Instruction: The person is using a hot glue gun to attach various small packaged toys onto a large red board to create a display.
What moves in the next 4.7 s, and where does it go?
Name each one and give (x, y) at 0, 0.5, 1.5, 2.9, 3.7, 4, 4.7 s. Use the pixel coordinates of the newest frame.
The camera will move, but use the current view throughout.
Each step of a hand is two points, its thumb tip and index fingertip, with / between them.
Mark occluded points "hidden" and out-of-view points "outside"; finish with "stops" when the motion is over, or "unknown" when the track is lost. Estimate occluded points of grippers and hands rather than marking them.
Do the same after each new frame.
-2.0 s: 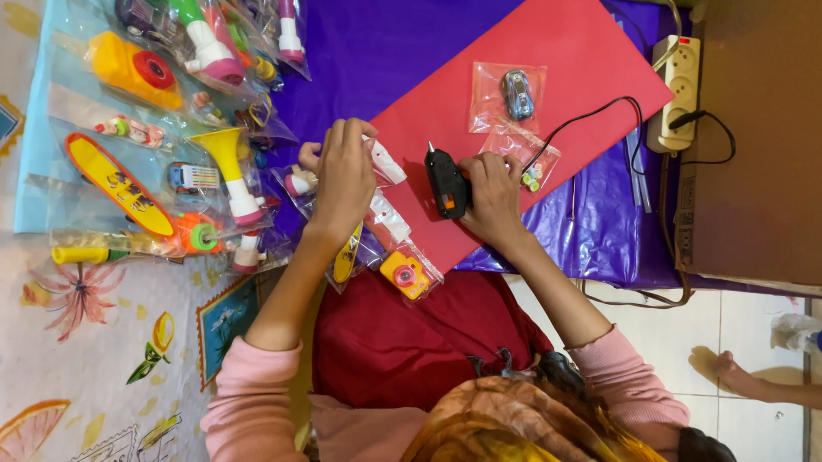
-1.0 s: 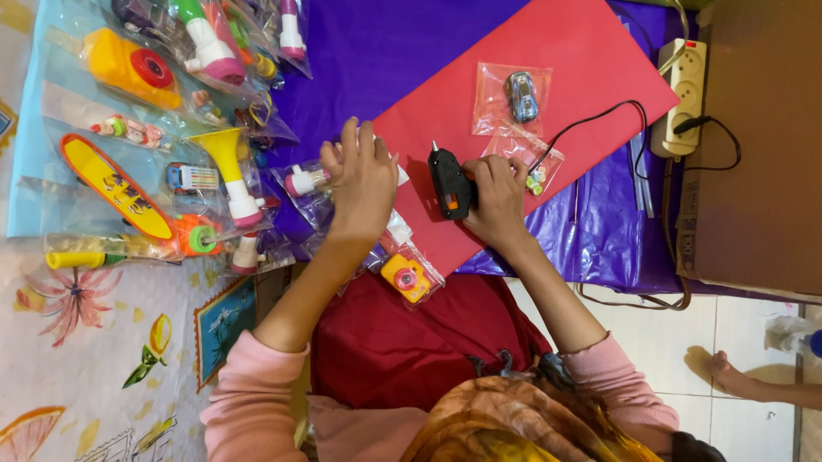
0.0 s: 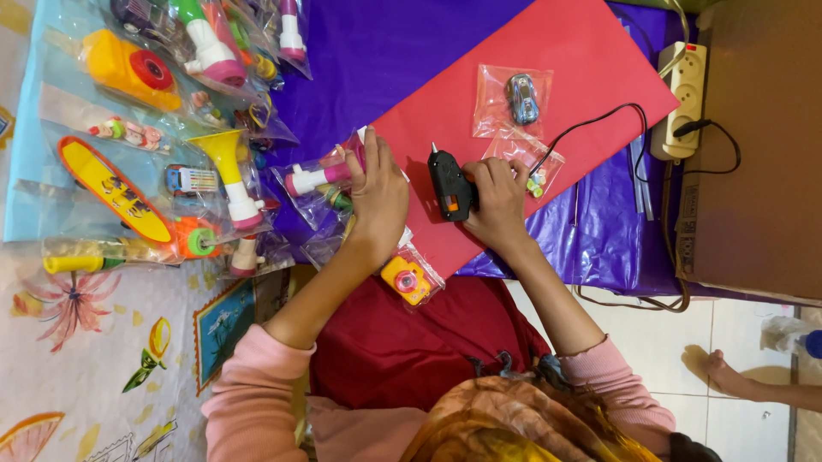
left hand: (387, 169)/(384, 158) (392, 154)/(382, 139) (383, 135)/(382, 120) (362, 135)/(365, 117) (403, 191)/(398, 168) (405, 198)/(401, 174) (399, 187)/(389, 163)

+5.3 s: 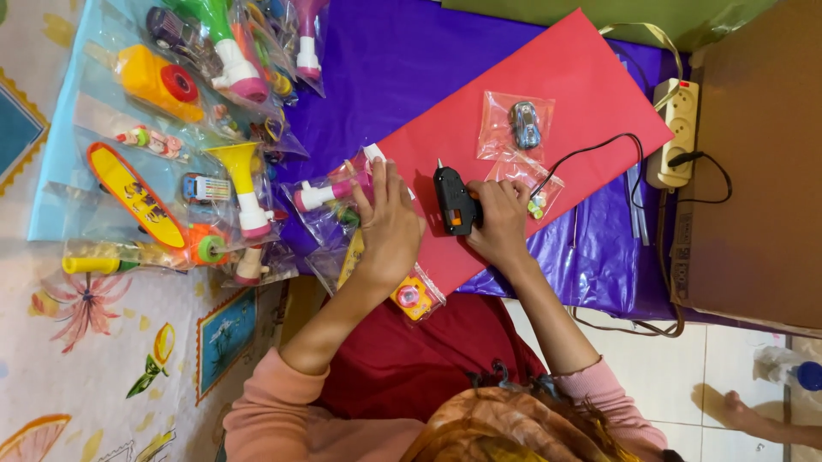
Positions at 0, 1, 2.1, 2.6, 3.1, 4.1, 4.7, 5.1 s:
left hand: (409, 213)/(399, 184) (413, 223)/(410, 191) (415, 220)/(416, 198) (425, 201)/(413, 167) (423, 204)/(415, 173) (417, 210)/(411, 176) (416, 227)/(419, 197) (412, 226)/(412, 196)

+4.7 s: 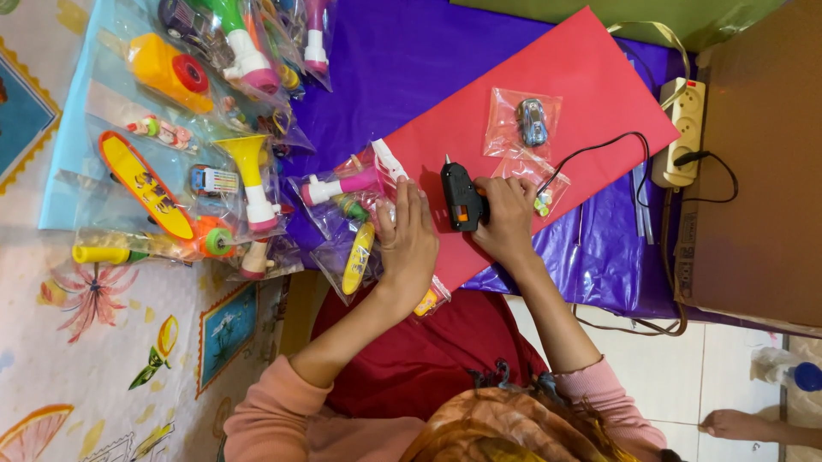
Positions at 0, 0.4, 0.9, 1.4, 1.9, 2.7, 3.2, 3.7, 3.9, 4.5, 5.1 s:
black hot glue gun: (462, 196) (463, 197) (461, 198) (462, 197) (462, 199) (497, 227) (547, 204) (502, 217) (519, 203) (501, 208) (503, 207)
clear packet of small colorful beads: (538, 181) (538, 181) (538, 181) (538, 181) (538, 181) (538, 181) (518, 189) (459, 227) (462, 228) (462, 228) (467, 241)
left hand: (420, 224)/(423, 194) (415, 223)/(416, 193) (410, 205)/(415, 191) (424, 210)/(417, 191) (429, 222)/(420, 197) (413, 280)/(423, 254) (407, 257)/(404, 267) (380, 251)/(383, 246) (351, 249)/(355, 243) (409, 259)/(413, 252) (449, 243)/(444, 234)
right hand: (466, 200)/(472, 184) (464, 200)/(473, 185) (466, 203)/(470, 185) (467, 202)/(472, 184) (467, 203)/(472, 185) (499, 237)/(505, 210) (539, 213)/(558, 192) (492, 228)/(507, 207) (508, 215)/(522, 193) (486, 220)/(503, 198) (485, 223)/(504, 201)

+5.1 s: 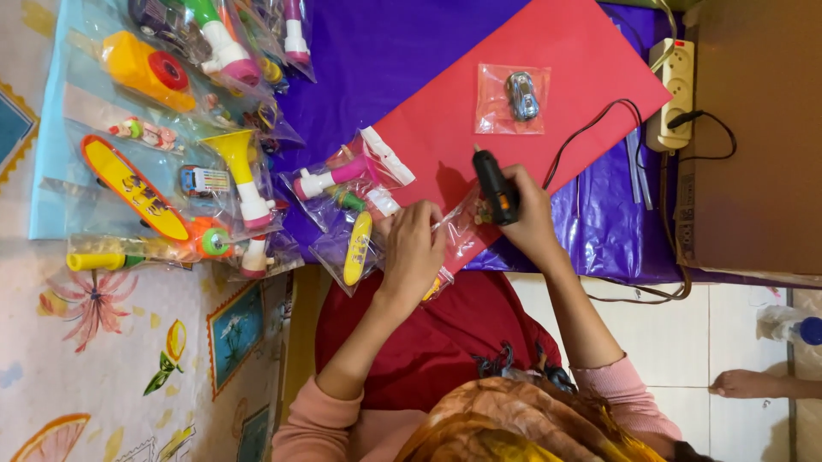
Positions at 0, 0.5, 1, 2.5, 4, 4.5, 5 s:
black hot glue gun: (496, 187) (539, 182) (529, 173) (498, 182) stops
clear packet of small colorful beads: (462, 225) (454, 206) (445, 204) (430, 201) (425, 209) (439, 214) (436, 214)
left hand: (445, 229)/(439, 220) (421, 201)/(424, 200) (411, 195)/(420, 196) (448, 220)/(438, 201) (456, 220)/(454, 202) (454, 219)/(452, 201) (448, 218)/(449, 212)
right hand: (480, 205)/(497, 181) (492, 208)/(509, 196) (482, 210)/(501, 190) (449, 213)/(446, 200) (454, 213)/(458, 219) (455, 217)/(456, 213) (457, 215)/(461, 212)

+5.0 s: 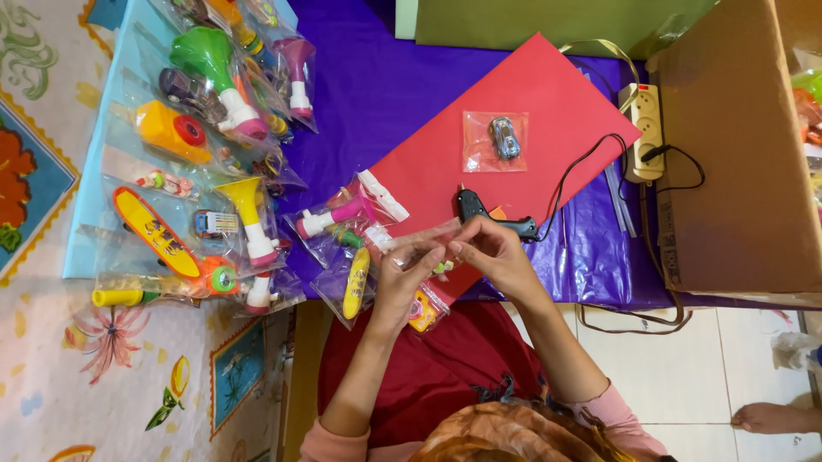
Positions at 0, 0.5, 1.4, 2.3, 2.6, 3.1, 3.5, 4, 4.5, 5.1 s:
clear packet of small colorful beads: (430, 249) (439, 241) (446, 240) (447, 255) (446, 243) (441, 243) (442, 249) (439, 246) (439, 238) (432, 240)
left hand: (441, 252)/(443, 247) (443, 260)/(444, 253) (436, 259)/(434, 242) (430, 264)/(430, 253) (426, 259)/(423, 248) (421, 261)/(420, 261) (422, 270)/(419, 259) (422, 268)/(421, 258) (424, 264)/(427, 259) (423, 259)/(417, 252)
right hand: (449, 249)/(452, 246) (453, 249)/(457, 229) (449, 256)/(451, 240) (438, 267)/(440, 249) (435, 263)/(435, 249) (433, 271)/(430, 259) stops

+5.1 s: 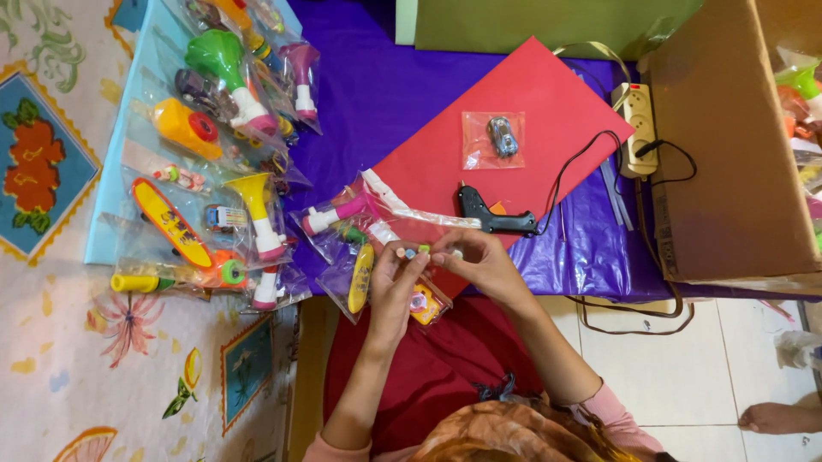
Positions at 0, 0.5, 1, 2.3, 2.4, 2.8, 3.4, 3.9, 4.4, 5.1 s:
clear packet of small colorful beads: (434, 236) (431, 237) (426, 241) (418, 237) (417, 237) (412, 240) (408, 243) (422, 243) stops
left hand: (426, 254)/(420, 248) (421, 249)/(418, 248) (419, 252)/(409, 244) (417, 255)/(413, 245) (417, 252)/(413, 242) (407, 249)/(405, 238) (397, 246)/(402, 246) (422, 257)/(418, 250) (420, 257)/(413, 249) (424, 261)/(422, 254)
right hand: (432, 265)/(433, 251) (439, 266)/(442, 257) (444, 257)/(448, 244) (444, 251)/(452, 239) (444, 253)/(450, 243) (442, 251)/(450, 242) (437, 257)/(442, 229) (451, 250)/(454, 230) stops

